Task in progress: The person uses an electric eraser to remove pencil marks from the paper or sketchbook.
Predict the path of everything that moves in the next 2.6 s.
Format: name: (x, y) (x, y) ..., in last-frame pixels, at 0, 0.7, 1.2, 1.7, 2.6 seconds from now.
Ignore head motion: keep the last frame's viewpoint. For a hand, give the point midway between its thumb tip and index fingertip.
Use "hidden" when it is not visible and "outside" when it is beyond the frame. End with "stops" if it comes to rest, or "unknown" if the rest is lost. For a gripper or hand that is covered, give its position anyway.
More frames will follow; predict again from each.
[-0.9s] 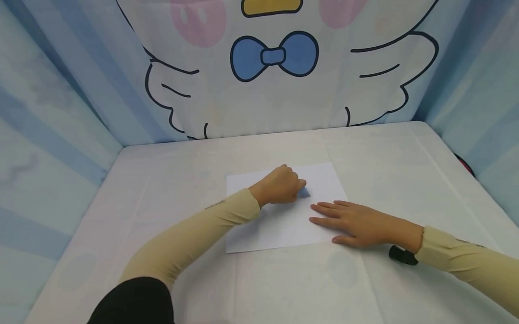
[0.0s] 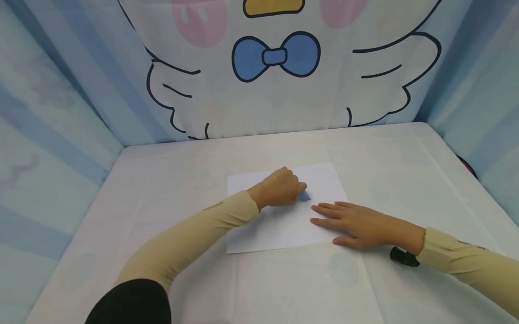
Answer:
light blue electric eraser: (303, 194) (299, 191) (293, 195) (295, 196) hidden

